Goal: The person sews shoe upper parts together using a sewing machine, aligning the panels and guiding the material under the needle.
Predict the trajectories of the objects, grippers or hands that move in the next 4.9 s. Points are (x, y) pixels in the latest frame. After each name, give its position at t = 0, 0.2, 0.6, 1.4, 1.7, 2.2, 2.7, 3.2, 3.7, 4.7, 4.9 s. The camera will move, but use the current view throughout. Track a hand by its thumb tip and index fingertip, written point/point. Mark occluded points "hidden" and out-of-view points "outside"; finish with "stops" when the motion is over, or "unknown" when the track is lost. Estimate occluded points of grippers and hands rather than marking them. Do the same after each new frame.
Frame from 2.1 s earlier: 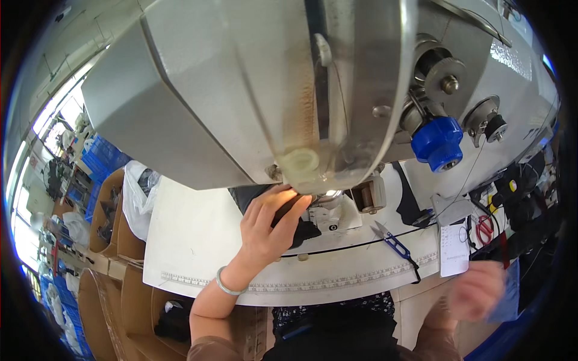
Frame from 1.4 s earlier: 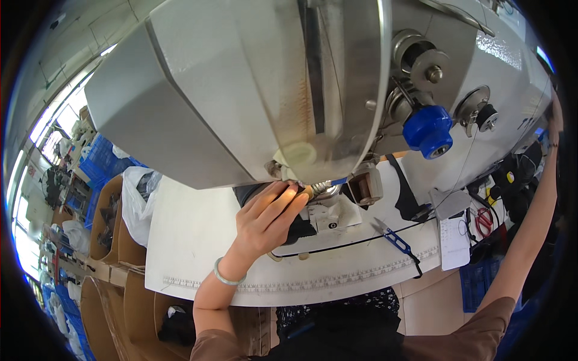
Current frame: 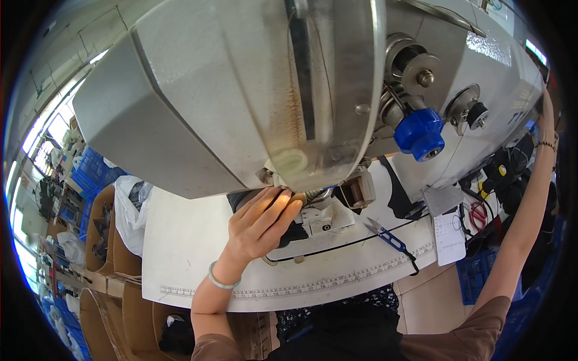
brown and black shoe upper: (266, 213) (267, 212) (267, 211) (268, 214) (268, 212) (267, 213) (275, 218) (276, 216) (271, 214) (232, 231) (231, 233)
left hand: (286, 212)/(296, 202) (286, 212)/(296, 201) (284, 210)/(295, 200) (287, 210)/(295, 202) (284, 209)/(292, 201) (283, 207)/(287, 202) (278, 205)/(282, 203) (277, 204)/(280, 202) (268, 206)/(276, 190) (295, 228)/(286, 199) (302, 231)/(285, 209)
right hand: (541, 81)/(536, 79) (542, 87)/(537, 81) (542, 105)/(538, 96) (339, 196)/(331, 190) (338, 193)/(330, 188) (340, 190)/(332, 189) (338, 191)/(329, 186) (338, 187)/(330, 181) (336, 173)/(330, 172) (312, 169)/(312, 172) (343, 175)/(338, 168)

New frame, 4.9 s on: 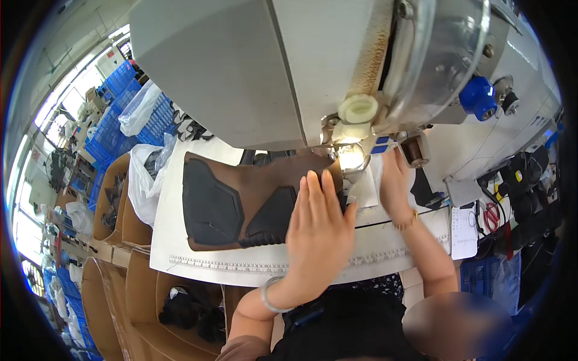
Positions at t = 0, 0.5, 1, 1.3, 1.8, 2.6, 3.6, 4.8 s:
brown and black shoe upper: (260, 199) (267, 193) (271, 194) (268, 197) (264, 200) (260, 193) (257, 182) (269, 208)
left hand: (334, 202)/(320, 177) (317, 210)/(319, 174) (319, 215)/(327, 189) (320, 240)/(325, 190) (300, 229)/(320, 194) (294, 223)/(316, 182) (293, 219)/(314, 169) (293, 231)/(319, 192)
right hand: (375, 152)/(371, 145) (330, 195)/(326, 196) (335, 198)/(331, 201) (334, 187)/(336, 207) (337, 193)/(330, 200) (334, 183)/(327, 196) (325, 209)/(324, 205) (345, 209)/(333, 201)

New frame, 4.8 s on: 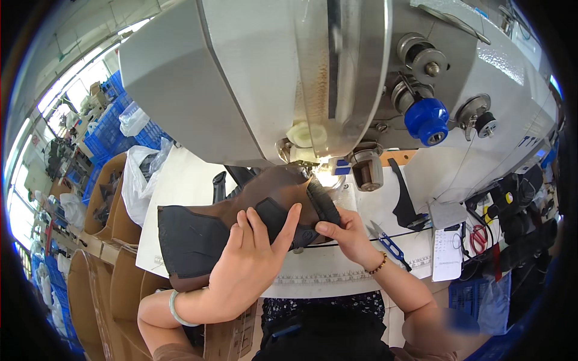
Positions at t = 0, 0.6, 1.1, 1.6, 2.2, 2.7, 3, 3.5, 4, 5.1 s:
brown and black shoe upper: (246, 219) (250, 221) (250, 220) (268, 252) (267, 249) (270, 244) (267, 242) (263, 241) (273, 227) (257, 236)
left hand: (265, 242)/(291, 208) (275, 251)/(289, 207) (277, 249)/(290, 202) (271, 200)/(262, 164) (298, 191)/(295, 183) (303, 183)/(293, 181) (289, 180)/(287, 176) (270, 176)/(264, 157) (281, 290)/(316, 261) (290, 194)/(286, 173)
right hand: (319, 226)/(309, 218) (323, 228)/(315, 221) (311, 234)/(306, 223) (341, 210)/(333, 211) (344, 212)/(338, 214) (344, 204)/(335, 199) (344, 200)/(335, 195) (342, 204)/(333, 202) (339, 189)/(328, 197) (334, 207)/(329, 202)

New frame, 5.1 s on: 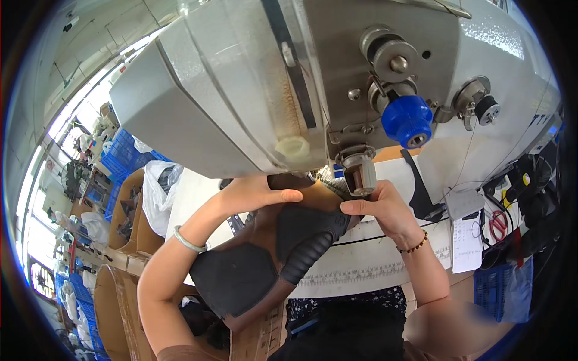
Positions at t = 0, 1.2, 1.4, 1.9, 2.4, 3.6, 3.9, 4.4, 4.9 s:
brown and black shoe upper: (271, 240) (284, 239) (282, 237) (279, 233) (274, 230) (265, 228) (269, 233) (262, 226) (260, 216)
left hand: (300, 197)/(295, 176) (318, 314)/(334, 275) (316, 303)/(335, 279) (310, 300)/(329, 278) (280, 284)/(306, 272) (214, 276)/(206, 273) (228, 283)/(222, 289) (223, 266)/(215, 267) (207, 257)/(196, 243)
right hand: (344, 207)/(340, 202) (346, 195)/(344, 193) (346, 196)/(346, 191) (351, 193)/(346, 183) (344, 195)/(342, 193) (342, 214)/(333, 206) (341, 208)/(335, 199) (340, 209)/(335, 199) (334, 226)/(330, 207)

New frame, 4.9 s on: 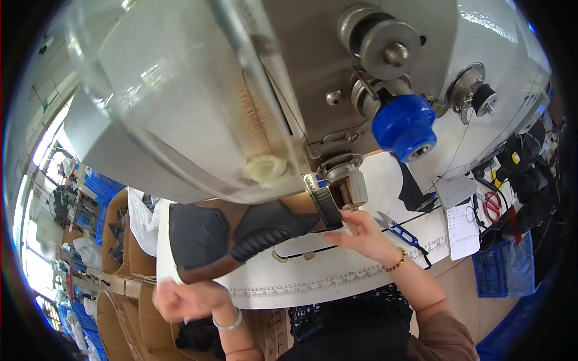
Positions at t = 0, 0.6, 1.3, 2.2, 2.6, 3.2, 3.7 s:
left hand: (198, 280)/(184, 266) (278, 240)/(287, 225) (286, 252)/(294, 241) (276, 249)/(293, 227) (265, 233)/(278, 214) (273, 240)/(284, 218) (285, 241)/(293, 218)
right hand: (324, 231)/(318, 213) (298, 249)/(296, 237) (318, 222)/(310, 211) (312, 218)/(306, 213) (310, 220)/(305, 219) (315, 227)/(312, 218) (319, 219)/(318, 217)

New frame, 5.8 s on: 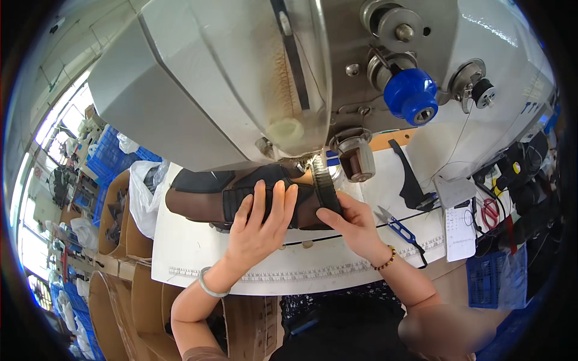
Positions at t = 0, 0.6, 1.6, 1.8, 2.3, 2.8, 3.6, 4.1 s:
brown and black shoe upper: (253, 197) (252, 192) (255, 206) (256, 208) (260, 217) (260, 210) stops
left hand: (277, 212)/(289, 188) (276, 206)/(286, 181) (286, 213)/(295, 191) (291, 214)/(298, 193) (296, 213)/(296, 199) (292, 207)/(294, 188) (292, 202)/(294, 180) (292, 201)/(297, 186)
right hand: (320, 213)/(317, 207) (318, 203)/(314, 200) (316, 206)/(305, 198) (315, 209)/(304, 199) (320, 212)/(315, 213) (321, 207)/(310, 207) (324, 201)/(315, 197) (325, 200)/(316, 198)

